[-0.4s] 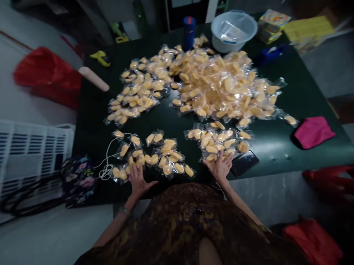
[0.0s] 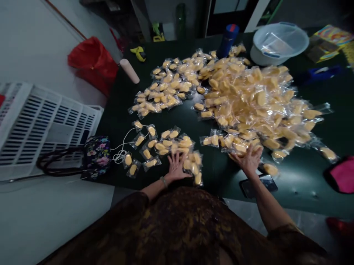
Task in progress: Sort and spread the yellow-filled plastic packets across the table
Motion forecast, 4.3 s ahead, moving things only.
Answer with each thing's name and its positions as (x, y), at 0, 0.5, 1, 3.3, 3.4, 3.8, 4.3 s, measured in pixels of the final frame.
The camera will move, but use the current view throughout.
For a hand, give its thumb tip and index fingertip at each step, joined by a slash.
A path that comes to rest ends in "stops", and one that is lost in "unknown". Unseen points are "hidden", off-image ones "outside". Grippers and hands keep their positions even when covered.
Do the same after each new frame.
large heap of yellow-filled packets: (257, 99) (257, 99) (257, 99) (257, 99) (257, 99) (236, 105) (246, 102)
bunch of yellow-filled packets: (185, 155) (230, 142) hidden hidden hidden hidden hidden
small bunch of yellow-filled packets: (145, 147) (145, 147) (143, 148) (197, 132) (197, 132) hidden hidden
large bunch of yellow-filled packets: (160, 94) (160, 94) (160, 94) (160, 94) (161, 94) (189, 95) (217, 107)
left hand: (191, 177)/(184, 153) (229, 150)/(227, 133) (144, 173)/(129, 167) (153, 90)/(144, 87) (158, 90)/(151, 87) (198, 101)/(193, 96) (228, 119)/(229, 105)
right hand: (231, 152)/(251, 144) (214, 169)/(224, 156) (143, 160)/(134, 154) (216, 133)/(212, 121) (214, 122)/(211, 109) (183, 86)/(183, 73) (207, 94)/(206, 88)

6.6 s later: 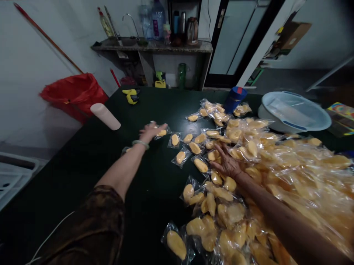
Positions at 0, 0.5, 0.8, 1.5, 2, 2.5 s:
large heap of yellow-filled packets: (277, 184) (277, 184) (277, 184) (277, 184) (277, 184) (299, 205)
few yellow-filled packets: (160, 132) (199, 159) (248, 155) hidden hidden hidden
yellow-filled plastic packet: (131, 151) (131, 151) (131, 151) (141, 152) outside hidden
left hand: (166, 125)/(163, 121) (210, 163)/(207, 150) (292, 174)/(270, 148) (152, 159)/(144, 143) outside/(191, 236) outside
right hand: (211, 160)/(215, 145) (206, 164)/(208, 154) (268, 169)/(269, 149) unknown

